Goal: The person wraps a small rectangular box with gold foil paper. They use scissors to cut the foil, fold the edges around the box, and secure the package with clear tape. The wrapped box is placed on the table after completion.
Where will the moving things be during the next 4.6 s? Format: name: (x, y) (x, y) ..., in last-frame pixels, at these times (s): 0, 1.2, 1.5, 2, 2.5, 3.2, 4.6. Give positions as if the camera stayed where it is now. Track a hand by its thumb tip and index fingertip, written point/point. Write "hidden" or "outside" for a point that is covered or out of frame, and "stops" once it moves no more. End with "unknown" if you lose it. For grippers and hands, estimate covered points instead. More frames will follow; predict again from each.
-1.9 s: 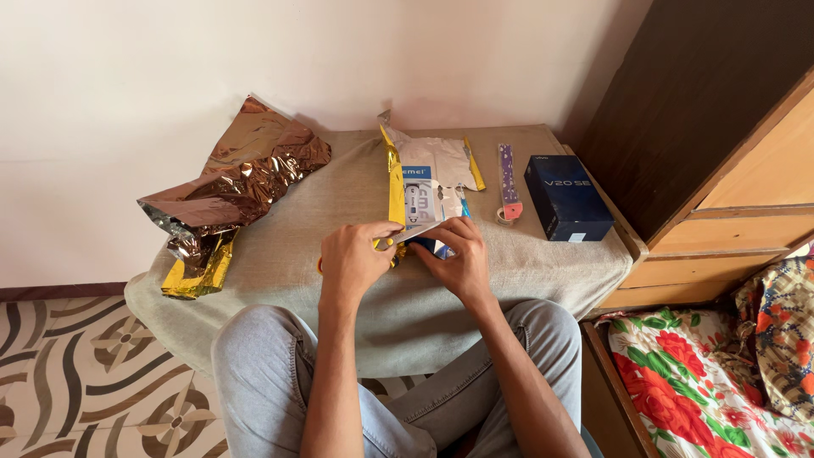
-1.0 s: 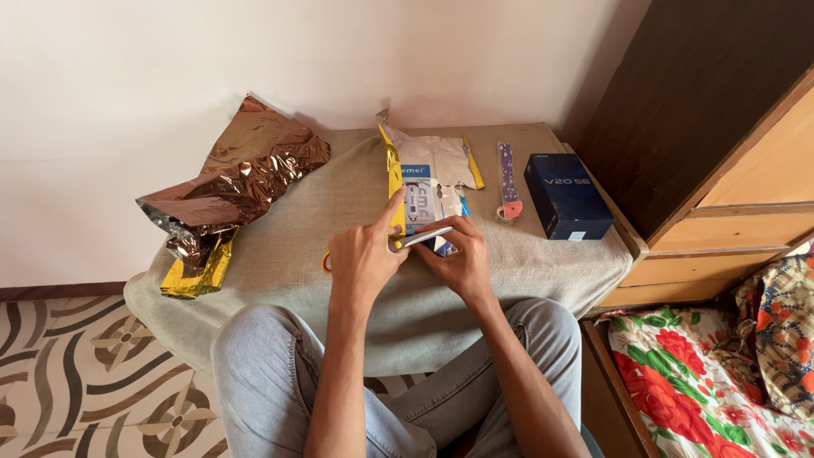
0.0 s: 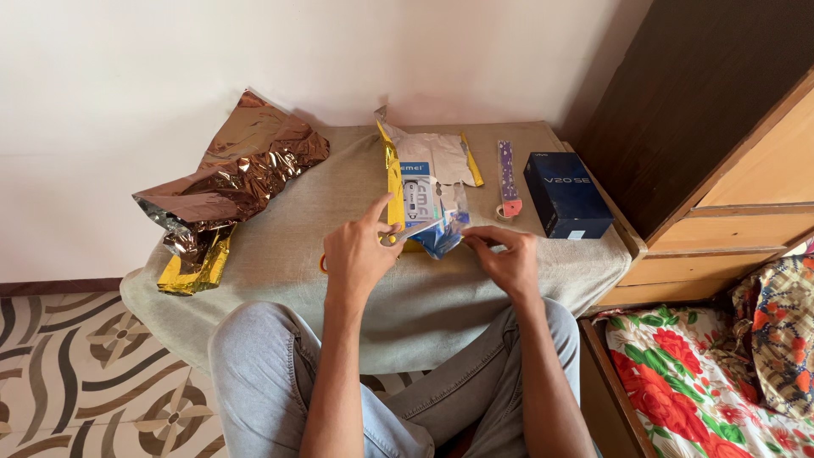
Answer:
yellow-handled scissors: (387, 239) (383, 236) (383, 236) (385, 236) (370, 230) (347, 249) (359, 255)
gold and silver foil sheet: (434, 176) (432, 173) (431, 172) (432, 172) (422, 181) (412, 187) (412, 187)
left hand: (403, 237)/(392, 191) (402, 240)/(375, 186) (402, 239)/(378, 188) (403, 239)/(379, 191) (395, 229)/(366, 184) (332, 193)/(365, 222) (368, 216)/(354, 230)
right hand: (469, 237)/(467, 227) (422, 260)/(427, 225) (429, 262)/(433, 221) (430, 255)/(428, 227) (430, 252)/(443, 230) (437, 253)/(445, 231) (401, 222)/(425, 192)

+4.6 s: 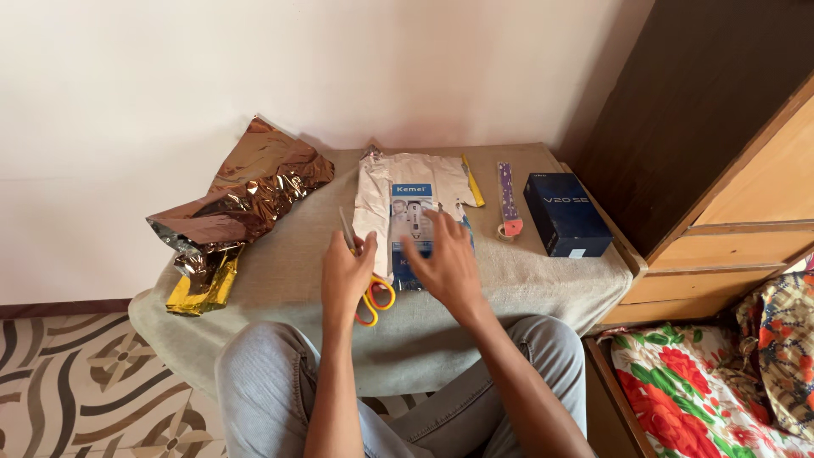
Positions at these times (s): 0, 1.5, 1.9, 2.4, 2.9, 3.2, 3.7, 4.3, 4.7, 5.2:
yellow-handled scissors: (364, 272) (347, 273) (346, 271) (341, 271) (345, 273) (346, 271) (351, 275) (344, 274) (345, 283) (334, 274)
blue and white Kemei box: (412, 229) (365, 230) (365, 224) (350, 218) (359, 218) (364, 222) (371, 226) (367, 236) stops
gold and silver foil sheet: (415, 201) (415, 201) (417, 217) (415, 223) (414, 228) (413, 228) (411, 241) stops
left hand: (372, 234)/(359, 248) (348, 221)/(354, 236) (344, 217)/(352, 229) (329, 214)/(338, 223) (337, 214)/(340, 216) (342, 216)/(344, 221) (351, 219)/(356, 230) (351, 222)/(347, 252) (352, 225)/(352, 250) (339, 237)/(338, 259)
right hand: (404, 240)/(427, 210) (414, 288)/(423, 258) (456, 281)/(416, 272) (408, 268)/(405, 246) (454, 272)/(417, 242) (430, 282)/(414, 254) (470, 262)/(427, 240) (399, 276)/(396, 219) (386, 276)/(386, 222) (381, 280)/(390, 229)

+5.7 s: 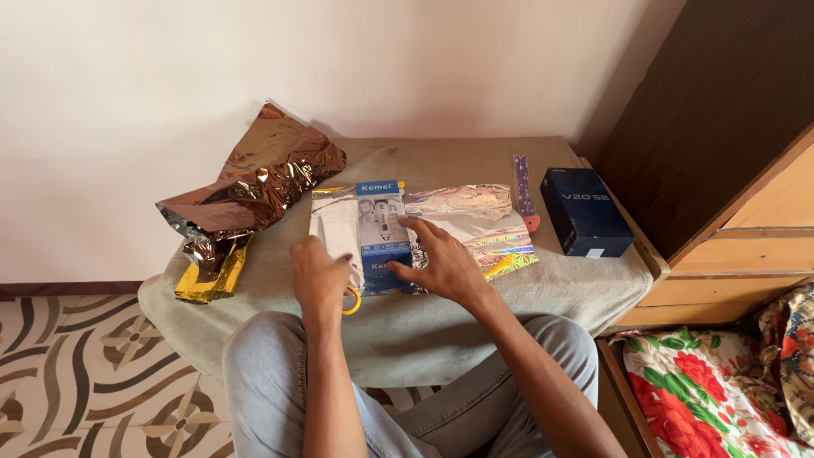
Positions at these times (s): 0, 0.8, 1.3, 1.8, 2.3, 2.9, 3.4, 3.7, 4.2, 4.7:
yellow-handled scissors: (347, 290) (327, 254) (355, 278) (329, 289) (338, 271) (341, 237) (344, 231) (346, 247) (328, 248) (379, 243)
left hand: (348, 256)/(325, 253) (346, 230)/(335, 215) (369, 236)/(367, 219) (352, 230)/(361, 218) (334, 225)/(340, 221) (346, 205)/(351, 202) (354, 195)/(359, 191) (351, 196)/(335, 176) (333, 182)/(331, 183) (369, 183)/(395, 204)
right hand: (392, 267)/(404, 216) (391, 267)/(403, 215) (376, 294)/(390, 265) (375, 266)/(383, 267) (384, 282)/(389, 286) (415, 273)/(414, 268) (426, 270)/(424, 267) (427, 270)/(426, 266) (432, 267)/(429, 263) (424, 274)/(418, 263)

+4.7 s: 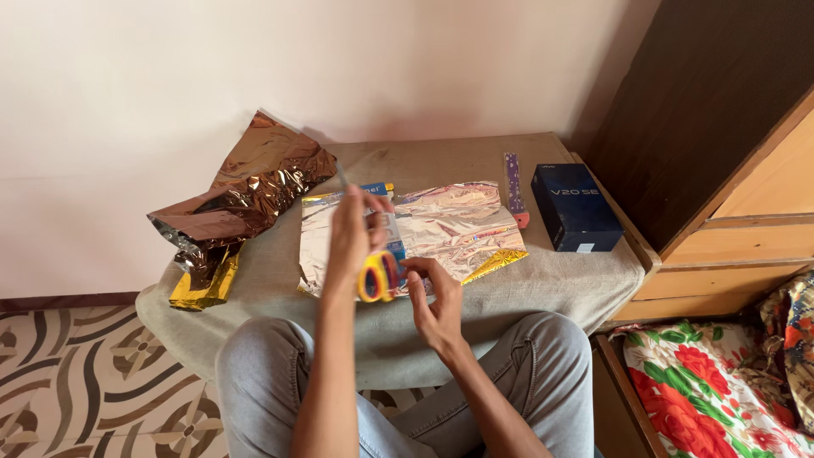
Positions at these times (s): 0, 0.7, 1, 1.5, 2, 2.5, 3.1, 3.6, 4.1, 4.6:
yellow-handled scissors: (366, 246) (407, 249) (413, 248) (466, 307) (452, 351) (449, 343) (442, 325) stops
left hand: (354, 187)/(381, 207) (401, 202)/(411, 211) (415, 213)/(408, 218) (432, 311)/(424, 285) (424, 297)/(426, 292) (422, 294)/(418, 293) (424, 294)/(423, 289) stops
right hand: (412, 274)/(406, 264) (427, 266)/(420, 254) (423, 280)/(434, 265) (480, 334)/(466, 350) (467, 371)/(458, 397) (461, 362)/(452, 385) (446, 341)/(443, 365) stops

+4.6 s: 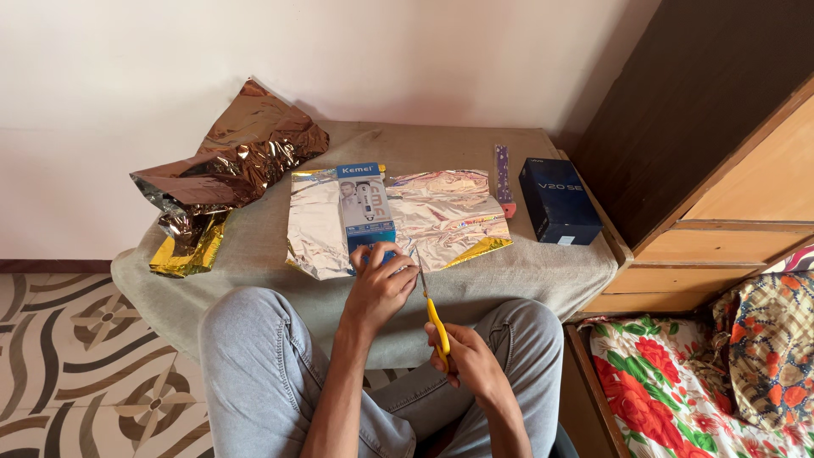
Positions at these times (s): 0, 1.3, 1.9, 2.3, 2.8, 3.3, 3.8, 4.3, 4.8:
yellow-handled scissors: (430, 304) (428, 295) (427, 285) (425, 285) (424, 281) (423, 274) (422, 270) (421, 272) (423, 265)
right hand: (432, 326)/(430, 346) (427, 315)/(429, 338) (428, 300)/(431, 325) (427, 306)/(427, 327) (423, 295)/(426, 320) (420, 291)/(428, 315) (422, 289)/(427, 312) (419, 292)/(424, 314) (422, 279)/(427, 303)

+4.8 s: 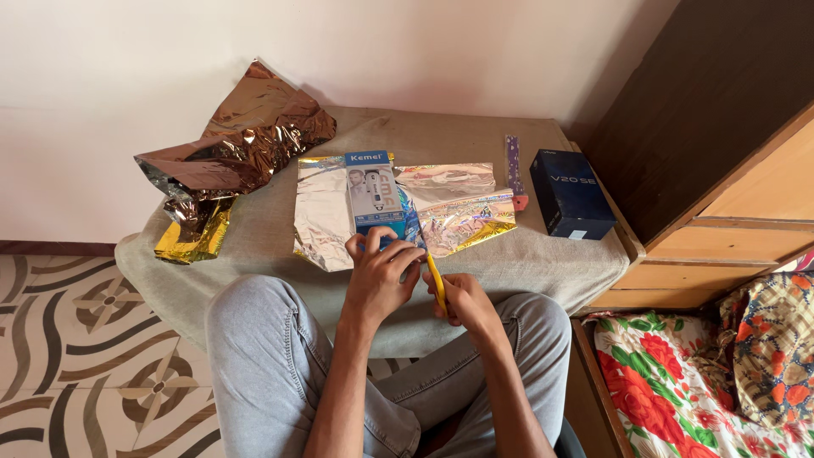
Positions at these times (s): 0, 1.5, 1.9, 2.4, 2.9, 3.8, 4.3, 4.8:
yellow-handled scissors: (430, 258) (426, 243) (427, 234) (427, 233) (426, 233) (425, 217) stops
gold and silver foil sheet: (407, 209) (406, 207) (405, 206) (404, 205) (405, 204) (404, 204) (404, 203) (337, 213)
left hand: (416, 266)/(421, 253) (411, 266)/(406, 253) (410, 267)/(406, 255) stops
right hand: (429, 273)/(433, 297) (424, 252)/(430, 274) (425, 244)/(436, 267) (427, 240)/(440, 264) (426, 244)/(436, 267) (421, 218)/(435, 245) (425, 223)/(432, 242) (423, 211)/(434, 238)

